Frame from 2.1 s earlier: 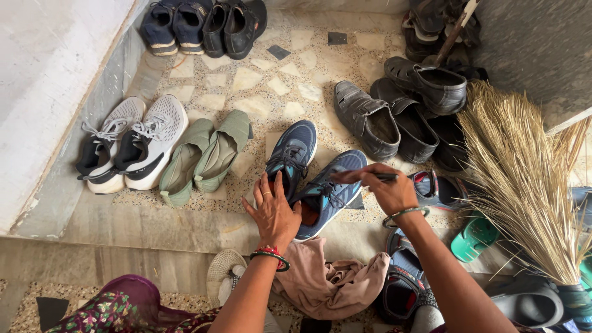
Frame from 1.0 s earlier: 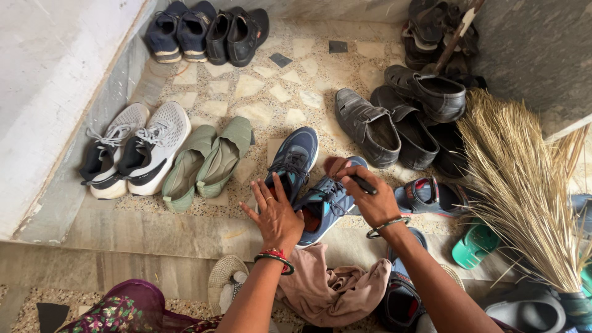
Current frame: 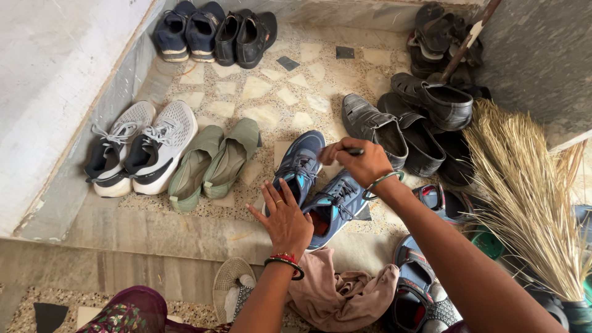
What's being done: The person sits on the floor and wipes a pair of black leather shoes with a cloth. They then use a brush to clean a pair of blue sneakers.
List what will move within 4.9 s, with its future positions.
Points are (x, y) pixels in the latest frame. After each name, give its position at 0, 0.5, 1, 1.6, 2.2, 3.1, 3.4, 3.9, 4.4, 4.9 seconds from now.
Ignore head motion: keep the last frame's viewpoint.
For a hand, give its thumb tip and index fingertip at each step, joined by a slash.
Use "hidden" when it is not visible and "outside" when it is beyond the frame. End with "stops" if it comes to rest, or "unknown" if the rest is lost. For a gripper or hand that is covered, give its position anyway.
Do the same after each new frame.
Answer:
small brush with black handle: (342, 153) (335, 150) (304, 156) (293, 156) (331, 131) (375, 179) (373, 195) (382, 191) (376, 183) (376, 192)
left hand: (307, 214)/(279, 180) (306, 215)/(280, 180) (307, 217)/(283, 181) (306, 214)/(281, 179) (306, 214)/(282, 178) (293, 205)/(288, 170) (307, 219)/(289, 174) (308, 218)/(291, 175) (307, 215)/(295, 174) (310, 217)/(306, 173)
right hand: (336, 155)/(334, 158) (329, 154)/(329, 148) (302, 158)/(301, 156) (295, 158)/(292, 151) (324, 131)/(324, 134) (378, 183)/(372, 173) (370, 199)/(369, 194) (372, 192)/(369, 182) (367, 189)/(363, 184) (370, 196)/(370, 188)

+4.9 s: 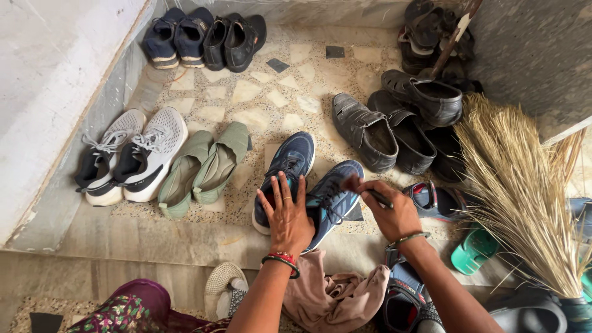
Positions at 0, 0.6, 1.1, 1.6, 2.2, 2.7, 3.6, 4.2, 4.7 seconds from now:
small brush with black handle: (368, 191) (365, 188) (365, 191) (387, 177) (370, 179) (376, 184) (380, 224) (384, 201) (375, 177)
right hand: (362, 196)/(362, 188) (362, 187)/(355, 187) (361, 188)/(361, 184) (379, 184)/(379, 179) (363, 184)/(360, 179) (370, 178)/(371, 185) (373, 208)/(382, 220) (378, 194)/(378, 199) (369, 180)/(368, 171)

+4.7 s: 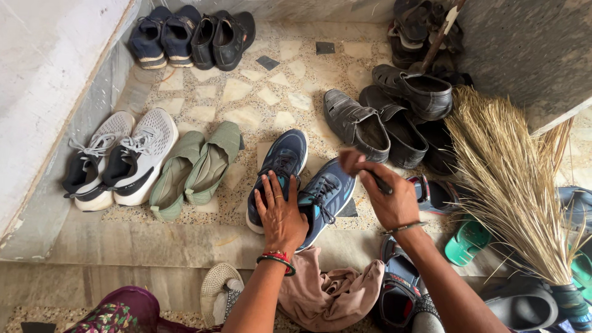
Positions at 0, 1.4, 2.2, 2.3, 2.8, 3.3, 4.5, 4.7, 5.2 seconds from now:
small brush with black handle: (367, 173) (352, 169) (363, 176) (359, 178) (366, 175) stops
right hand: (362, 176)/(361, 167) (352, 168)/(347, 163) (365, 173)/(357, 169) (361, 176)/(353, 171) (364, 176)/(363, 170) (362, 174)/(357, 166) stops

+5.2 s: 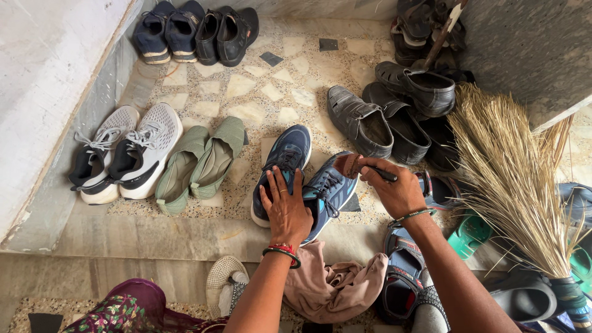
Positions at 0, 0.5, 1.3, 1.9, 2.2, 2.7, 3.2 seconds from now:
small brush with black handle: (366, 169) (364, 171) (363, 172) (362, 173) (359, 173) (362, 175) (355, 180)
right hand: (364, 170)/(363, 162) (362, 171)/(359, 163) (360, 173)/(358, 164) (359, 175)/(360, 163) (355, 178)/(356, 164) (362, 178)/(360, 167) (353, 185)/(351, 173)

